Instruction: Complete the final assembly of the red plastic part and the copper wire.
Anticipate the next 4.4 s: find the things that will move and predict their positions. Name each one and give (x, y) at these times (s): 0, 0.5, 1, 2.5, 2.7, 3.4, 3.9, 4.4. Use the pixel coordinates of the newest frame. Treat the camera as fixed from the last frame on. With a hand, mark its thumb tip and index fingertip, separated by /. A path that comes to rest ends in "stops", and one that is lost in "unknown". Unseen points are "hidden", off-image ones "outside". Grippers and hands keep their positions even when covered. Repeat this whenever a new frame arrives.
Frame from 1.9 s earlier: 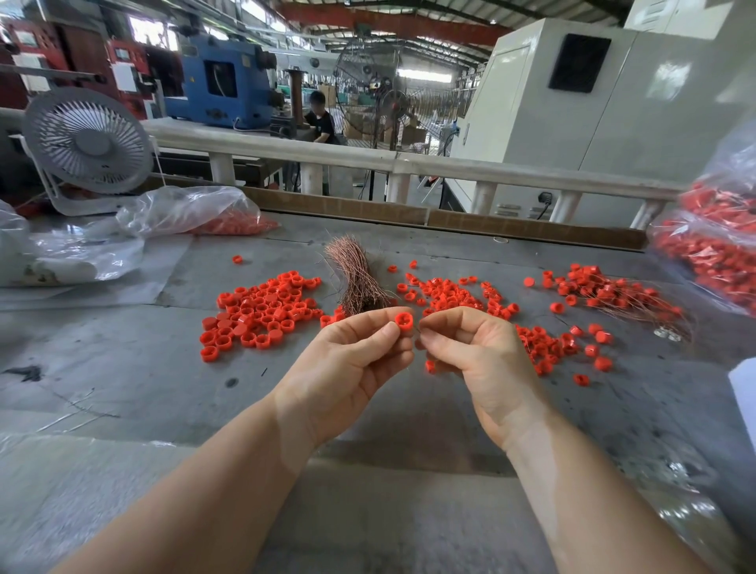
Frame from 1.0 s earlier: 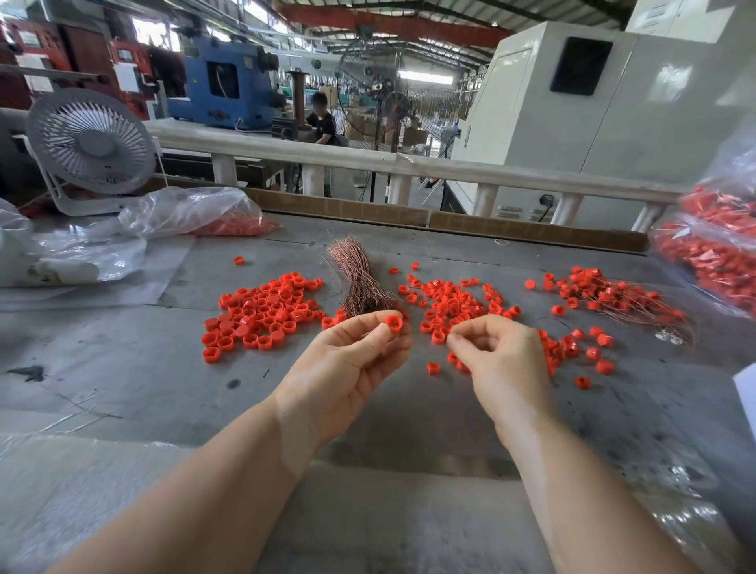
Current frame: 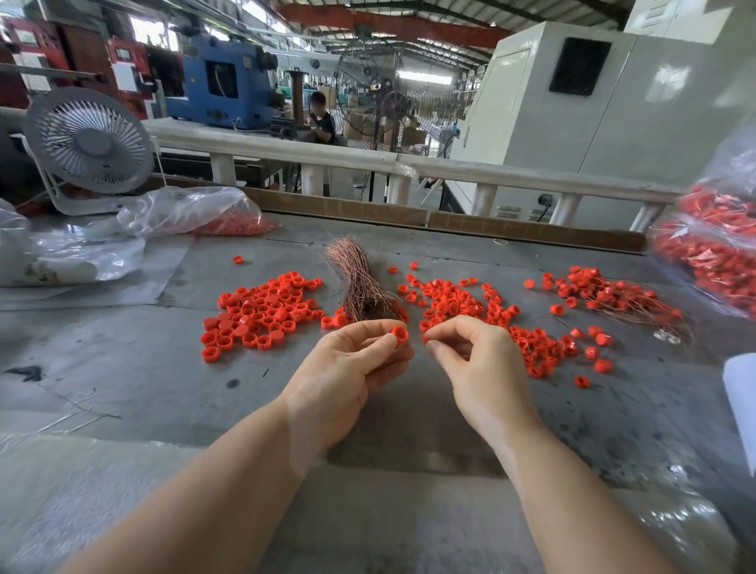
small red plastic insert: (426, 341) (419, 326) (409, 328) stops
right hand: (427, 340)/(420, 342) (418, 328)/(413, 327) (409, 332)/(407, 328) (412, 337)/(407, 335) stops

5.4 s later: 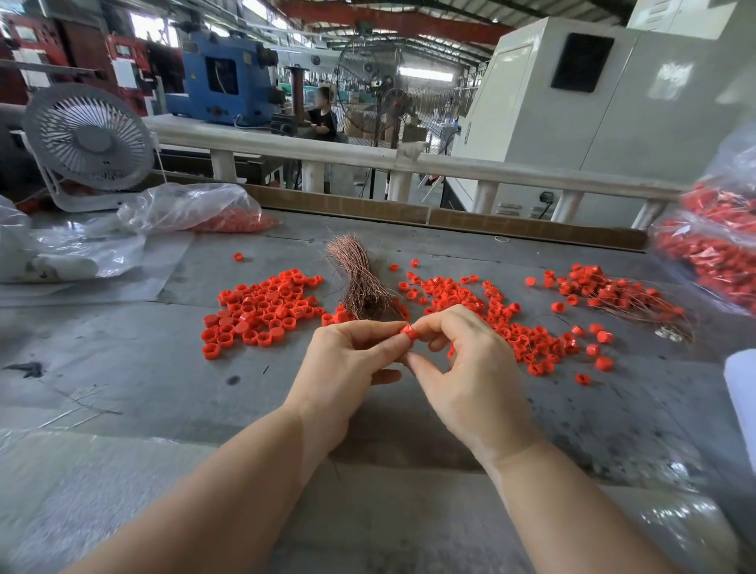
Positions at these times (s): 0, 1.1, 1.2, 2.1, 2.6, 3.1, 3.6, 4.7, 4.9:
red plastic cap: (409, 331) (420, 320) (421, 319) (420, 328) stops
thin copper wire: (334, 465) (406, 371) (407, 372) (418, 371) (417, 374) (409, 371) (403, 375) stops
left hand: (409, 337)/(419, 326) (402, 337)/(428, 316) (402, 337)/(428, 312) (404, 339)/(430, 327) stops
right hand: (405, 349)/(412, 337) (415, 323)/(421, 321) (415, 323)/(422, 319) (421, 329)/(426, 333) (416, 329)/(420, 330) stops

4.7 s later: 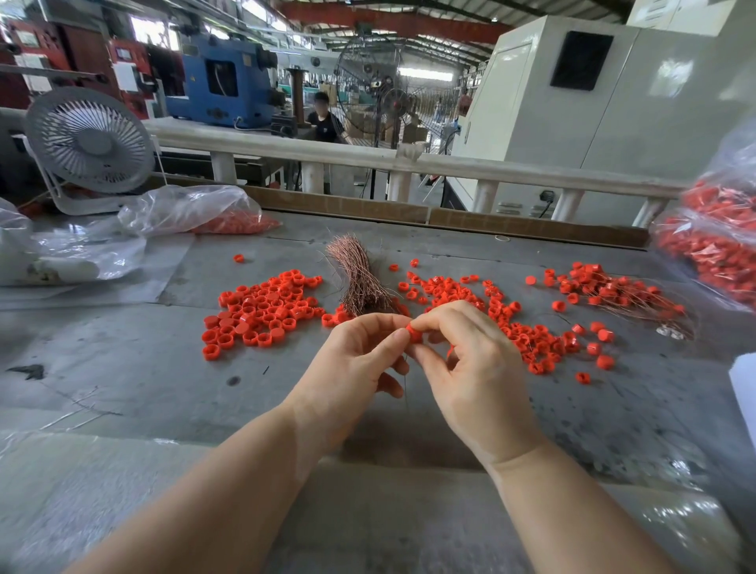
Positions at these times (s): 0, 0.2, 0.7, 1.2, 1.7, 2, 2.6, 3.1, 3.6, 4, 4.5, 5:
red plastic cap: (413, 334) (414, 331) (411, 329) (411, 333) (399, 327) (391, 330) (398, 335) (392, 316) (393, 326) (399, 323) (411, 320) (409, 322)
thin copper wire: (404, 379) (403, 379) (408, 374) (408, 375) (414, 345) (422, 354) (425, 358) (416, 357) (409, 352) (412, 391) (450, 330) (439, 333)
left hand: (408, 332)/(425, 330) (406, 330)/(424, 328) (406, 333)/(424, 333) (412, 335)/(423, 337) (400, 335)/(408, 317) (396, 333)/(412, 318) (398, 338)/(410, 324) (395, 321)/(416, 303) (399, 330)/(412, 318) (400, 331)/(410, 320) (412, 325)/(432, 321) (416, 331)/(413, 324)
right hand: (411, 337)/(412, 328) (413, 333)/(413, 327) (415, 329)/(415, 328) (412, 334)/(412, 339) (415, 324)/(421, 301) (423, 326)/(420, 313) (427, 329)/(421, 319) (434, 319)/(426, 312) (433, 321)/(424, 316) (409, 332)/(405, 329) (409, 321)/(414, 318) (411, 330)/(406, 319)

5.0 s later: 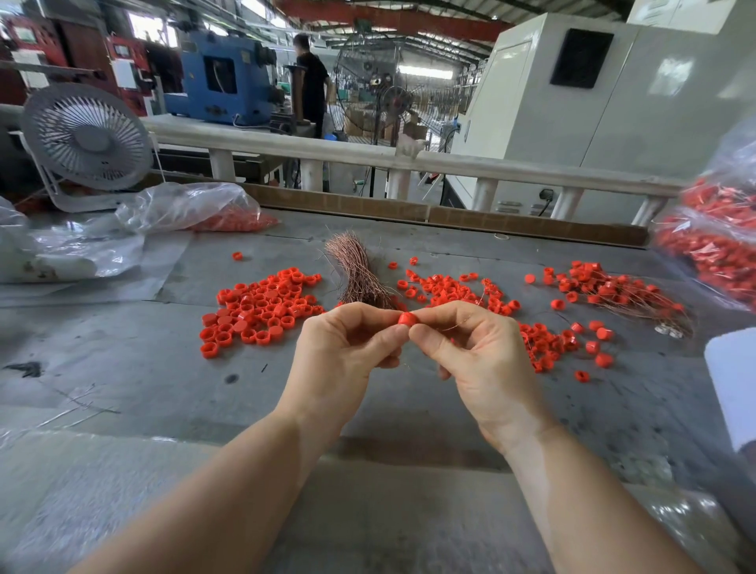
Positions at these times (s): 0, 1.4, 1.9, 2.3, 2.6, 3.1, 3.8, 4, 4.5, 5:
red plastic cap: (408, 320) (407, 326) (408, 330) (414, 332) (419, 341) (416, 337) (393, 336) (392, 337) (390, 333) (383, 327)
thin copper wire: (437, 330) (419, 327) (420, 329) (423, 329) (427, 335) (429, 334) (418, 339) (418, 340) (414, 340) (433, 335)
left hand: (414, 328)/(412, 321) (414, 337)/(414, 316) (416, 345)/(415, 323) (419, 347)/(422, 320) (425, 356)/(428, 338) (420, 354)/(427, 330) (399, 346)/(403, 324) (398, 345)/(403, 325) (398, 339)/(401, 326) (390, 329)/(391, 319)
right hand: (409, 327)/(404, 316) (414, 317)/(413, 329) (421, 312)/(419, 323) (430, 308)/(431, 318) (430, 312)/(432, 326) (440, 305)/(439, 317) (445, 332)/(438, 351) (450, 336)/(446, 360) (452, 337)/(435, 330) (441, 336)/(432, 321)

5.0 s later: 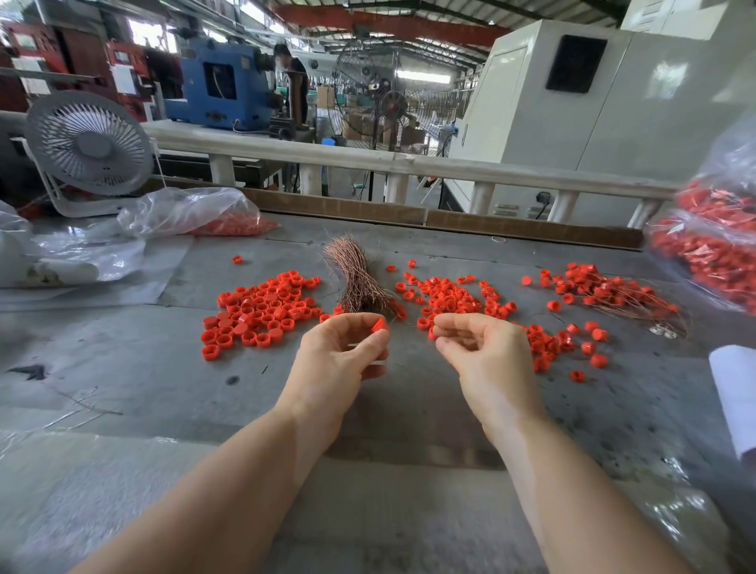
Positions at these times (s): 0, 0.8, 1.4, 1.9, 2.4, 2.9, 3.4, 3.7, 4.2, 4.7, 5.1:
red plastic cap: (379, 327) (382, 363) (378, 369) stops
thin copper wire: (430, 335) (434, 322) (426, 309) (427, 298) (428, 307) (412, 331) (406, 329) (407, 329) (405, 331) (408, 330) (402, 330)
left hand: (386, 330)/(388, 319) (384, 359)/(389, 346) (378, 339)/(389, 313) (367, 284)/(385, 294) (396, 318)/(402, 303) (407, 330)/(408, 319) (403, 326)/(403, 325) (404, 326)/(402, 324) (400, 328)/(400, 324) stops
right hand: (437, 336)/(428, 322) (442, 320)/(432, 317) (440, 309)/(426, 298) (441, 303)/(431, 292) (444, 311)/(438, 309) (416, 328)/(415, 335) (410, 329)/(411, 336) (411, 330)/(411, 335) (413, 331)/(411, 337) (414, 329)/(413, 332) (406, 327)/(408, 335)

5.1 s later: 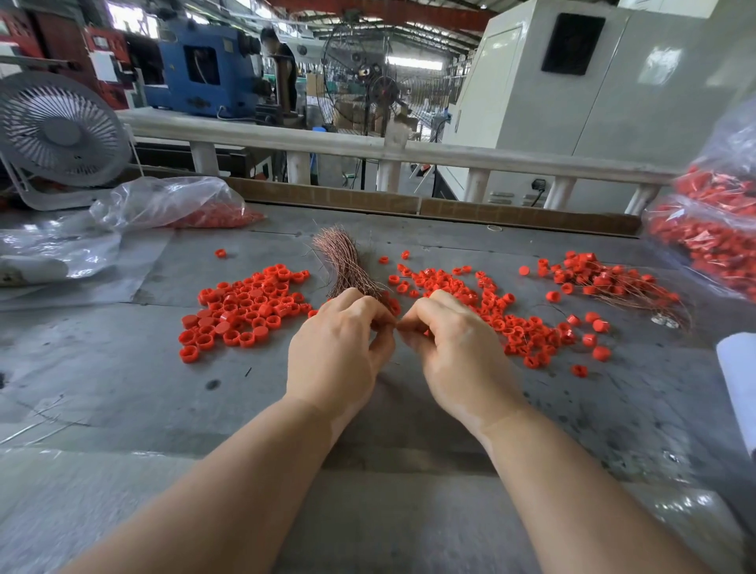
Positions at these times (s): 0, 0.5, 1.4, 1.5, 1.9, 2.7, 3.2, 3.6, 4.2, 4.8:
thin copper wire: (396, 325) (393, 321) (395, 322) (396, 322) (407, 324) (401, 323) (408, 315) (403, 316) (403, 315) (411, 324)
left hand: (391, 321)/(393, 316) (386, 314)/(388, 316) (384, 320)/(391, 321) (386, 318)/(392, 320) (384, 327)/(396, 316) (386, 311)/(392, 326) (380, 306)/(392, 305) (395, 322)/(403, 313) (389, 316)/(395, 312) (390, 314)/(399, 312)
right hand: (400, 323)/(402, 330) (396, 323)/(395, 332) (401, 323)/(393, 324) (402, 322)/(394, 322) (411, 321)/(402, 322) (403, 320)/(399, 322) (419, 311)/(413, 313) (412, 320)/(400, 313) (411, 312)/(403, 312) (416, 312)/(408, 312)

